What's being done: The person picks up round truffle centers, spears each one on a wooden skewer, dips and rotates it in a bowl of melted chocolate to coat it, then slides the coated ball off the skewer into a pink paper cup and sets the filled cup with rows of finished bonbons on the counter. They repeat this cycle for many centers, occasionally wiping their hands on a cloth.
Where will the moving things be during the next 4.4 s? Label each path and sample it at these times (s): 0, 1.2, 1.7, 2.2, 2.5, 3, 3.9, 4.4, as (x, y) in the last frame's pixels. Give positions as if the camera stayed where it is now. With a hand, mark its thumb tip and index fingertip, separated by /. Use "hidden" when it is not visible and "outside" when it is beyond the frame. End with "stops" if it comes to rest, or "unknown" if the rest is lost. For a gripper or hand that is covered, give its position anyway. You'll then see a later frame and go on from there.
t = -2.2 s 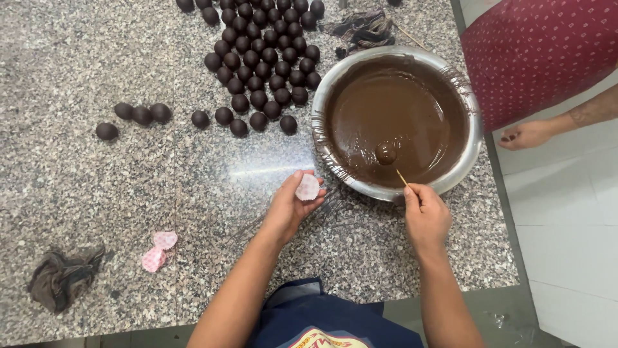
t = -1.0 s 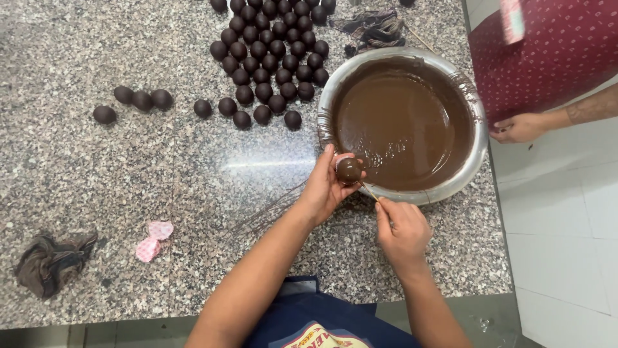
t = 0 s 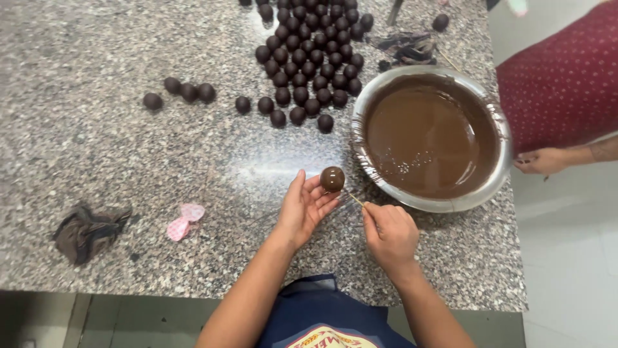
wooden skewer: (354, 198) (19, 231) (6, 230) (2, 238) (2, 237) (5, 237) (11, 234) (6, 234)
round chocolate truffle: (332, 179) outside outside outside outside outside outside outside
pink paper cup: (331, 181) outside outside outside outside outside outside outside
left hand: (300, 172)/(330, 174) (13, 299)/(42, 280) (13, 259)/(34, 243) (9, 254)/(25, 239) outside/(15, 234) (2, 251)/(14, 235) outside/(13, 231) outside/(8, 232)
right hand: (363, 210)/(366, 205) (31, 234)/(34, 229) (20, 232)/(16, 228) (13, 237)/(10, 232) (10, 239)/(8, 233) (15, 235)/(14, 231) stops

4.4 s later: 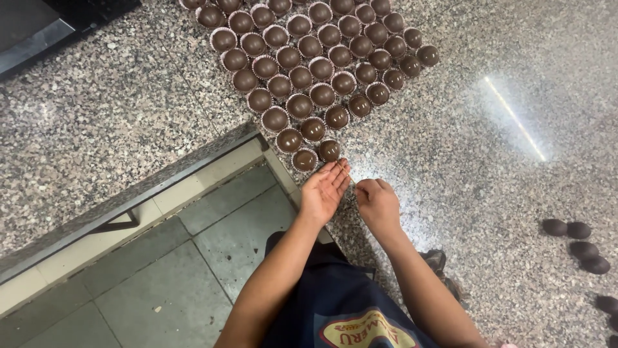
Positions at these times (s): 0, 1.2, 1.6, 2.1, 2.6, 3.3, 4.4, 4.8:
wooden skewer: (351, 179) (385, 216) (439, 239) (500, 313) outside outside (552, 275) (547, 246)
round chocolate truffle: (554, 227) (554, 227) (554, 227) (554, 227) (554, 227) (554, 227) (554, 227) (567, 221)
dark stained cloth: (439, 271) (439, 271) (439, 271) (453, 276) (479, 291) (501, 273) stops
left hand: (325, 171)/(336, 162) (328, 186)/(340, 175) (362, 213)/(369, 199) (441, 279)/(431, 247) (455, 284)/(455, 275) (439, 339)/(450, 319) (523, 216)/(525, 196) (564, 210)/(555, 203)
right hand: (359, 189)/(360, 186) (394, 233)/(398, 225) (440, 271)/(442, 265) (498, 346)/(499, 337) outside outside (551, 303)/(541, 292) (545, 267)/(537, 260)

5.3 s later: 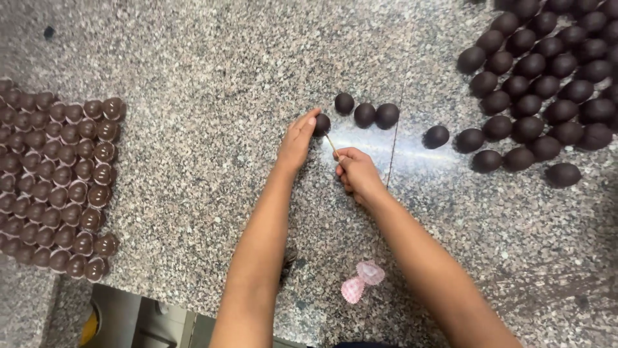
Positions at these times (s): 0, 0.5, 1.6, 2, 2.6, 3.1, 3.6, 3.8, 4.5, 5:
wooden skewer: (332, 146) (451, 195) outside outside outside outside outside outside outside outside
round chocolate truffle: (321, 125) (449, 168) outside outside outside outside outside outside outside outside
pink patterned paper cup: (353, 289) (353, 289) (353, 289) (353, 289) (353, 289) (353, 289) (365, 237) (375, 243) (376, 244) (378, 247)
left hand: (311, 120)/(318, 111) (306, 173)/(311, 160) (284, 219)/(284, 210) (285, 217)/(285, 210) (288, 216)/(288, 208) (295, 216)/(296, 207) (336, 223)/(323, 215) (346, 225)/(332, 219) (348, 228)/(339, 223) (359, 232)/(344, 226)
right hand: (340, 158)/(334, 157) (467, 222)/(455, 208) outside outside outside outside outside outside outside outside

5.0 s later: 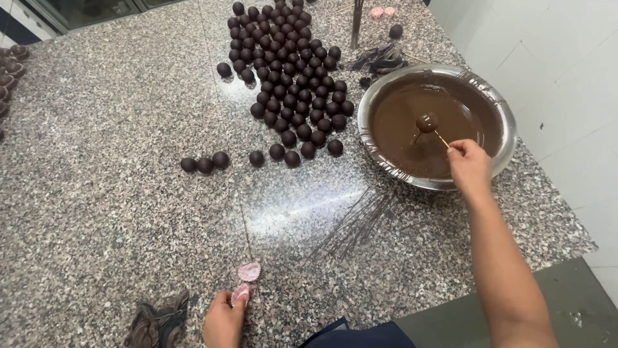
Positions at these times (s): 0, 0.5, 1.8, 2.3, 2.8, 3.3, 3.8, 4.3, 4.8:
wooden skewer: (442, 139) (442, 138) (438, 143) (452, 149) (450, 151) (448, 154) (449, 157) (442, 158) (444, 159)
round chocolate truffle: (427, 122) (426, 121) (421, 124) (432, 132) (435, 139) (430, 140) (431, 143) stops
left hand: (243, 297)/(231, 298) (235, 302)/(230, 300) (227, 305)/(226, 295) (233, 297)/(241, 282) (239, 298)/(248, 288) (260, 295)/(259, 289) (263, 295)/(262, 285) (261, 291)/(266, 283) (263, 287)/(269, 277)
right hand: (451, 149)/(451, 146) (451, 147)/(452, 144) (445, 151)/(446, 148) (448, 167)/(446, 162) (449, 170)/(446, 166) (460, 165)/(460, 163) (461, 166)/(461, 162) (454, 166)/(455, 164) (454, 168)/(455, 165)

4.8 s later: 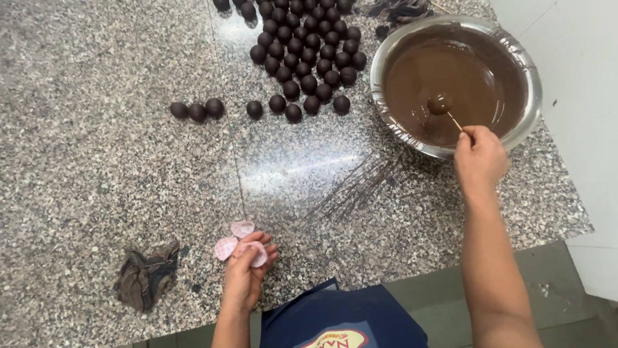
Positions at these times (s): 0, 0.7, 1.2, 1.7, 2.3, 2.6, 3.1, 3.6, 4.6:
wooden skewer: (456, 123) (428, 146) (330, 226) (306, 246) (294, 257) (243, 270) (53, 286) (17, 298) (11, 304)
round chocolate truffle: (439, 103) (407, 129) (308, 216) (287, 239) (277, 249) (232, 262) (55, 280) (21, 295) (15, 297)
pink paper cup: (255, 254) (282, 236) (291, 235) (288, 243) (280, 249) (236, 261) (54, 283) (21, 295) (14, 298)
left hand: (254, 244)/(260, 234) (266, 227)/(280, 219) (261, 225)/(288, 223) (256, 230)/(283, 225) (244, 243)/(271, 236) (182, 277)/(213, 259) (30, 327)/(53, 302) outside/(14, 295) outside/(9, 300)
right hand: (465, 133)/(466, 130) (438, 156)/(440, 150) (348, 232)/(344, 224) (321, 250)/(318, 243) (306, 261)/(303, 254) (254, 273)/(254, 267) (64, 287)/(68, 280) (23, 297)/(25, 293) (22, 301)/(22, 297)

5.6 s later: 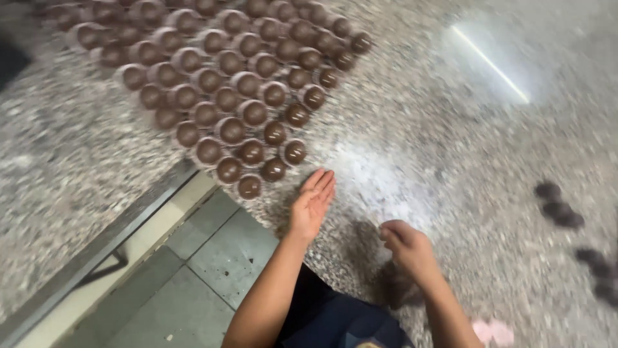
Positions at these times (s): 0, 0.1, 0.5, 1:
wooden skewer: (373, 218) (391, 235) (464, 300) hidden
dark stained cloth: (396, 283) (396, 283) (434, 283) (417, 275)
left hand: (318, 190)/(325, 171) (347, 205)/(352, 183) (425, 299)/(436, 279) (442, 287)/(439, 275)
right hand: (384, 232)/(382, 228) (408, 248)/(405, 244) (467, 325)/(460, 314) (436, 314)/(434, 308)

